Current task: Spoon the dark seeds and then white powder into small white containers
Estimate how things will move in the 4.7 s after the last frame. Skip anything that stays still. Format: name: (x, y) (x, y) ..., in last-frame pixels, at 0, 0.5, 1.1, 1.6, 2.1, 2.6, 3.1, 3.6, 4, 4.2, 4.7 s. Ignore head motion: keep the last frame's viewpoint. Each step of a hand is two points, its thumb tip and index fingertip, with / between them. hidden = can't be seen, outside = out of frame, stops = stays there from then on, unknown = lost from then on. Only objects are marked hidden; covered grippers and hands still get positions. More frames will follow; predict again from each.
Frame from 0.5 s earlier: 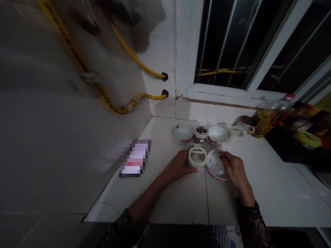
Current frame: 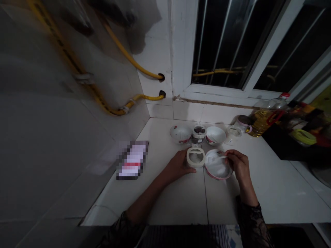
small white plastic spoon: (220, 158) (224, 157) (223, 158) (225, 156) (203, 158) (217, 156) (222, 156) (222, 156) (214, 150) (201, 158) (220, 154)
left hand: (197, 172)/(194, 149) (197, 173)/(195, 150) (195, 167)/(191, 148) (192, 162)/(191, 152) stops
right hand: (227, 154)/(225, 156) (232, 154)/(230, 155) (232, 154)/(230, 155) (233, 153)/(231, 154) (213, 159)/(208, 162) (223, 156)/(218, 157) (229, 154)/(226, 155) (231, 153)/(228, 154) (226, 150)/(222, 151) (210, 161)/(204, 162) (228, 153)/(224, 153)

